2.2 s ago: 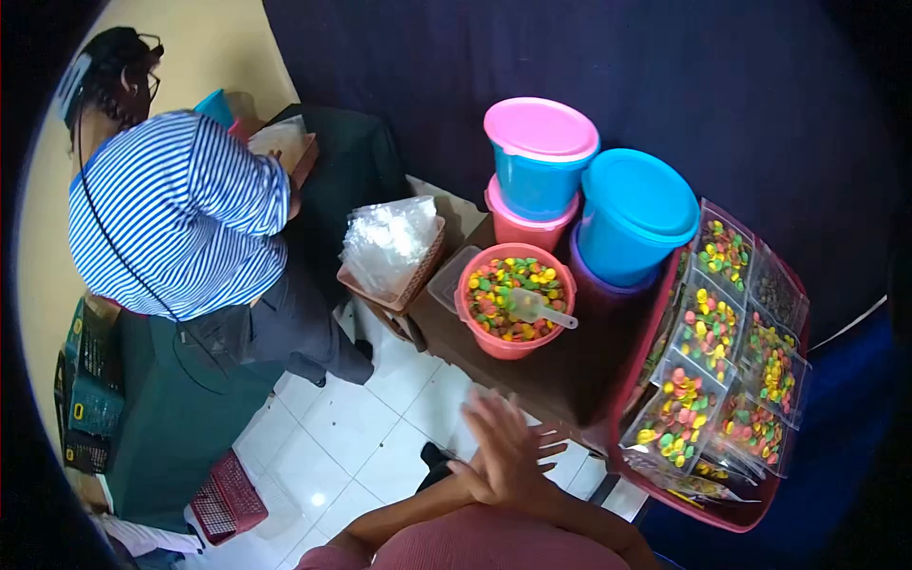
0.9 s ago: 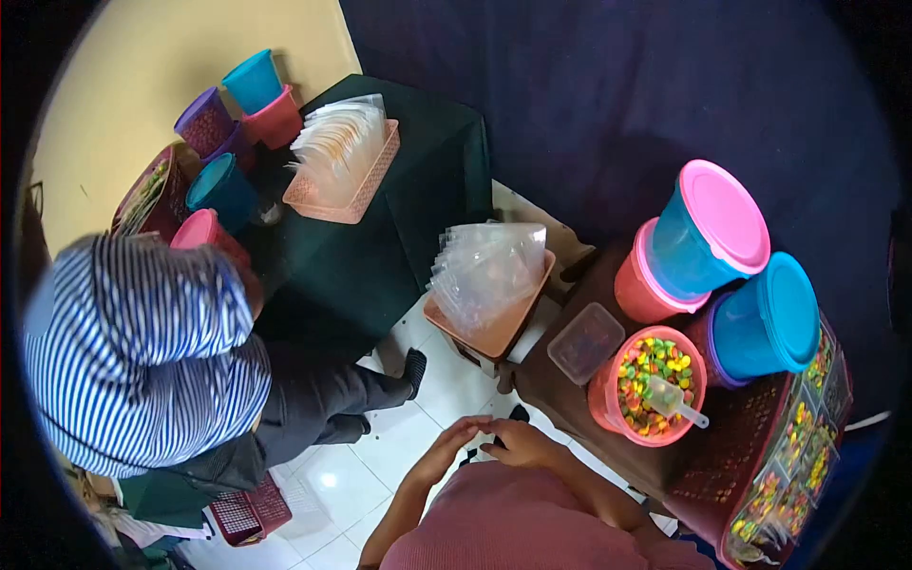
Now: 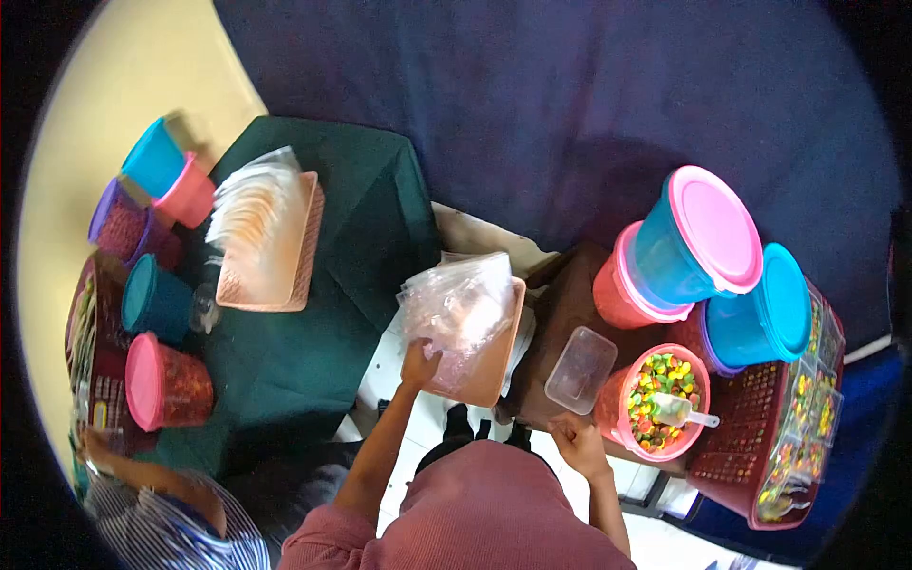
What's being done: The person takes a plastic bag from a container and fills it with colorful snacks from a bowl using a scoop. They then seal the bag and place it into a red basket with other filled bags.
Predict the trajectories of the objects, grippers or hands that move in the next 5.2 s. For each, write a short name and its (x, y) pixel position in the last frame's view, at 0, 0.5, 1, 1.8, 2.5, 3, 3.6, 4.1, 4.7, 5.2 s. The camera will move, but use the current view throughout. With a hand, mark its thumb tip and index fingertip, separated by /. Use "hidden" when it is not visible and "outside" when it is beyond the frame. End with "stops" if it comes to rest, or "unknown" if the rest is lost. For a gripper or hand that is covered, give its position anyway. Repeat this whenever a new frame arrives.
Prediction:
clear plastic zip bag: hidden (463, 322) (460, 316) (595, 412) (638, 439) (658, 427) (664, 433) (651, 432) (655, 441) (648, 449)
left hand: (440, 355)/(428, 340) (438, 342)/(426, 322) (436, 325)/(430, 328) (513, 359)/(500, 321) (629, 430)/(629, 415) (667, 457)/(660, 426) (668, 480)/(689, 415) (666, 468)/(686, 422) (669, 473)/(688, 429) (662, 490)/(686, 428)
right hand: (551, 428)/(555, 425) (518, 447)/(525, 440) (504, 433)/(512, 425) (601, 454)/(594, 454) (641, 450)/(658, 461) (662, 450)/(668, 435) (671, 451)/(679, 433) (672, 446)/(686, 428) (692, 484)/(701, 461) (674, 481)/(670, 471)

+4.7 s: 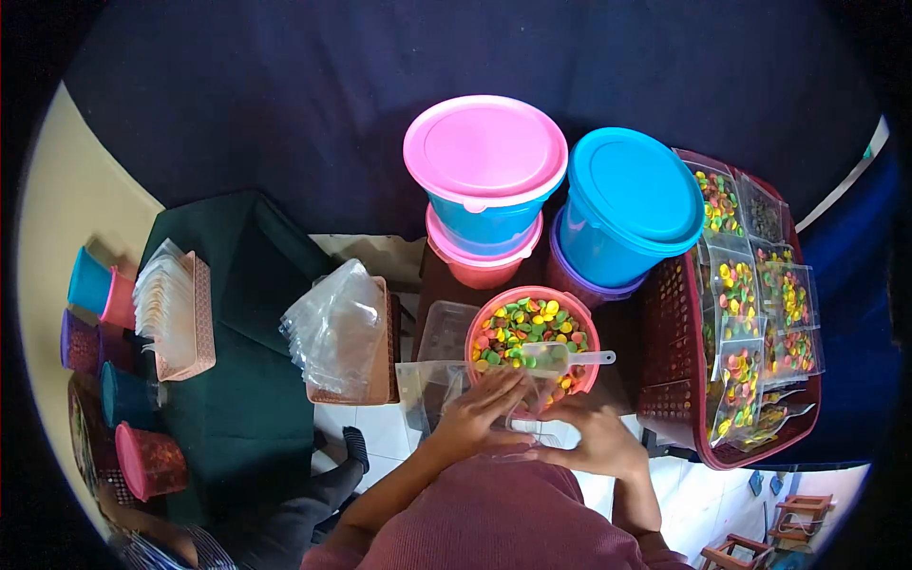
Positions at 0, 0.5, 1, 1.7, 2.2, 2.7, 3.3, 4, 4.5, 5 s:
clear plastic zip bag: (467, 405) (465, 415) (446, 407) (435, 412) (414, 381) (407, 377) (432, 413) (439, 380) (439, 356) (445, 373)
translucent plastic scoop: (560, 359) (560, 359) (556, 357) (573, 341) (564, 314) (519, 318) (530, 355) (539, 359) (483, 388) (490, 391)
left hand: (525, 437)/(524, 383) (522, 459)/(513, 382) (476, 447)/(457, 386) (464, 447)/(427, 385) (445, 426)/(421, 359) (429, 422)/(400, 353) (460, 448)/(427, 388) (467, 424)/(448, 354) (476, 411)/(479, 336) (486, 424)/(483, 350)
right hand: (536, 452)/(543, 421) (519, 448)/(506, 437) (577, 367)/(578, 353) (588, 361)/(593, 351) (580, 329)/(583, 314) (533, 321)/(528, 305) (545, 353)/(543, 352) (558, 339)/(563, 344) (515, 388)/(498, 370) (519, 393)/(508, 380)

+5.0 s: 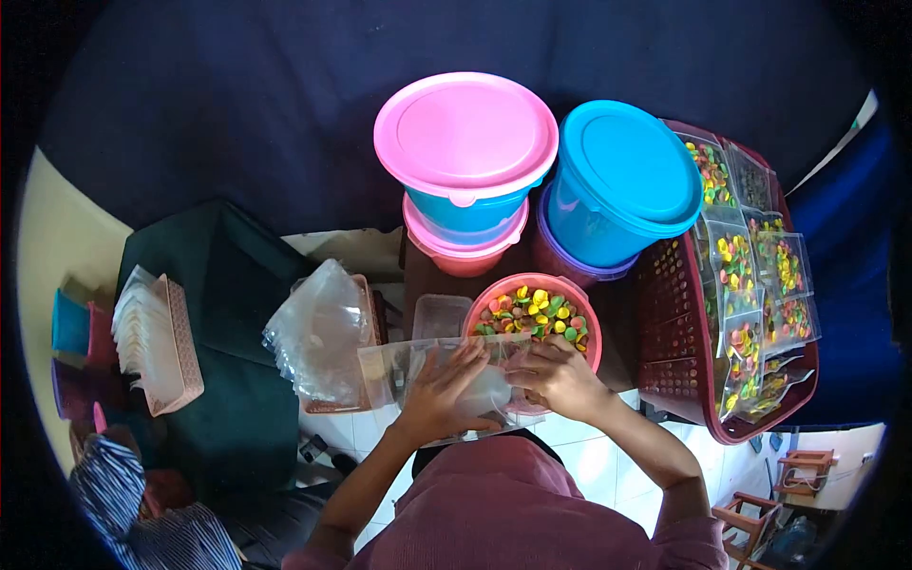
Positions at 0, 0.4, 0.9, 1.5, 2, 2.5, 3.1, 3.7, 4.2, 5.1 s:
clear plastic zip bag: (446, 382) (426, 391) (418, 401) (420, 394) (420, 389) (421, 404) (424, 386) (434, 373) (433, 394) (424, 375)
translucent plastic scoop: (492, 388) (550, 316) (566, 303) (523, 302) (545, 310) (524, 333) (532, 335) (473, 383) (478, 391) (568, 382)
left hand: (496, 429)/(484, 353) (467, 429)/(432, 365) (450, 435)/(410, 379) unknown
right hand: (527, 393)/(514, 381) (606, 325)/(593, 321) (590, 319)/(592, 314) (553, 311)/(545, 289) (562, 326)/(566, 315) (539, 344)/(541, 332) (554, 336)/(561, 339) (512, 391)/(490, 371) (529, 397)/(513, 381) (584, 380)/(592, 379)

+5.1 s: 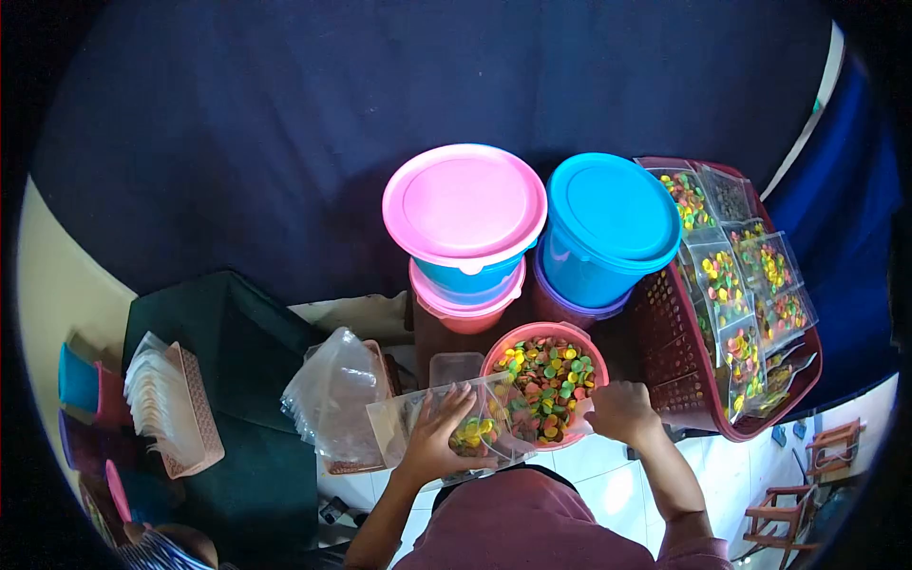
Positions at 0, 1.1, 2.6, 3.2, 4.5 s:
clear plastic zip bag: (450, 425) (454, 445) (492, 408) (493, 416) (480, 436)
translucent plastic scoop: (581, 415) (549, 388) (591, 378) (565, 387) (565, 387)
left hand: (493, 466)/(470, 395) (497, 473)/(455, 412) (530, 441)/(496, 373) (528, 430)/(482, 373) (429, 458)/(439, 427)
right hand: (596, 410)/(603, 408) (559, 396)/(556, 384) (614, 378)/(614, 366) (556, 400)/(552, 395) (541, 444)/(539, 435)

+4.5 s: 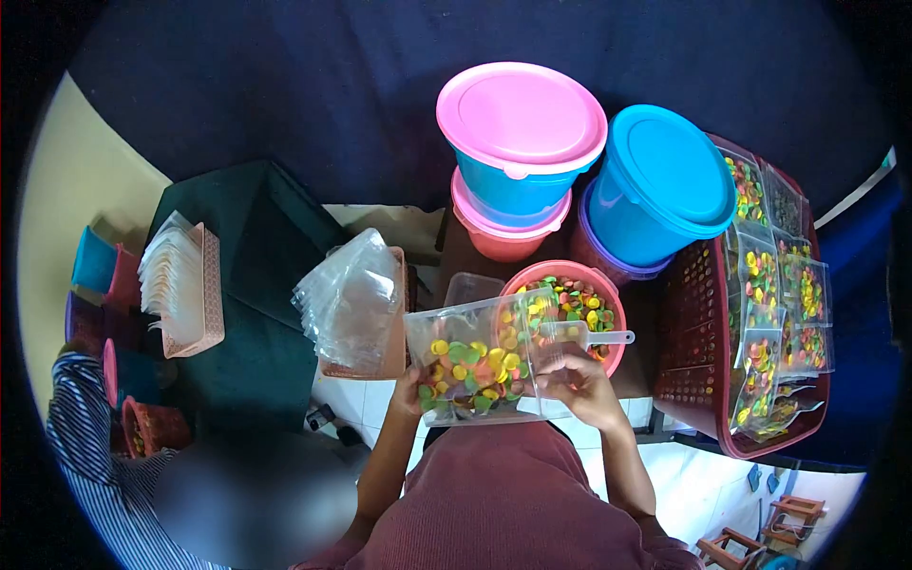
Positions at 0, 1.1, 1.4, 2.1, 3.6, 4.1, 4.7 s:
clear plastic zip bag: (482, 361) (449, 374) (448, 376) (448, 389) (455, 367) (483, 360) (453, 337)
translucent plastic scoop: (577, 336) (577, 336) (576, 337) (616, 311) (591, 315) (525, 344) (614, 312)
left hand: (424, 371)/(443, 342) (387, 363)/(437, 355) (370, 361)/(415, 347) (370, 381)/(415, 359) (376, 363)/(438, 339) (416, 340)/(467, 332) (397, 354)/(418, 331)
right hand: (542, 386)/(543, 374) (506, 411)/(505, 391) (598, 328)/(607, 319) (635, 317)/(641, 306) (637, 298)/(629, 300) (550, 334)/(562, 321) (666, 305)/(663, 300)

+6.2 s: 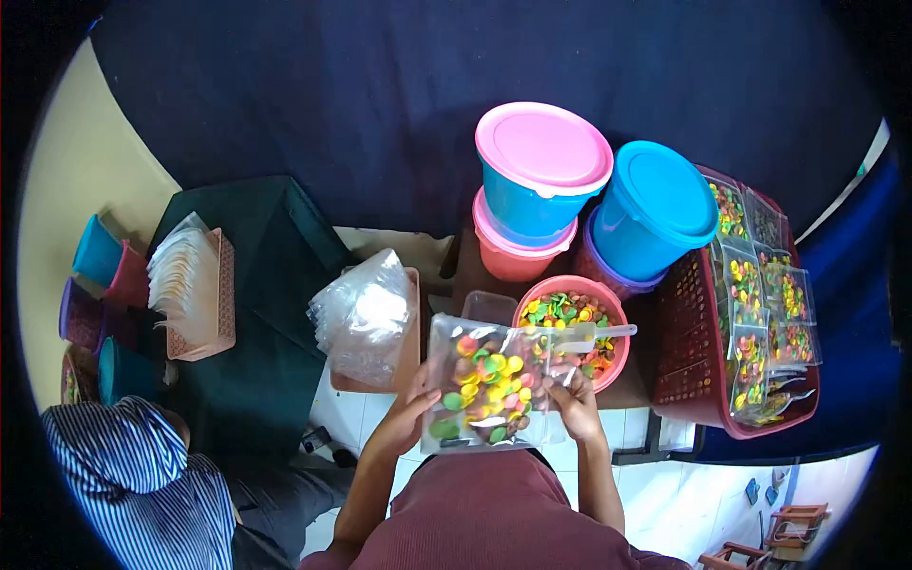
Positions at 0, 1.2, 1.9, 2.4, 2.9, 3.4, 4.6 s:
clear plastic zip bag: (493, 385) (543, 490) (651, 503) (697, 457) (730, 360) (734, 335) (734, 334)
left hand: (442, 392)/(441, 358) (512, 482)/(526, 447) (619, 510)/(625, 471) (673, 468)/(673, 433) (712, 368)/(704, 334) (719, 345)/(705, 318) (709, 349)/(697, 324)
right hand: (546, 384)/(545, 376) (610, 480)/(609, 475) (699, 495)/(706, 480) (738, 454)/(740, 446) (767, 370)/(766, 359) (766, 359)/(764, 349) (770, 371)/(766, 363)

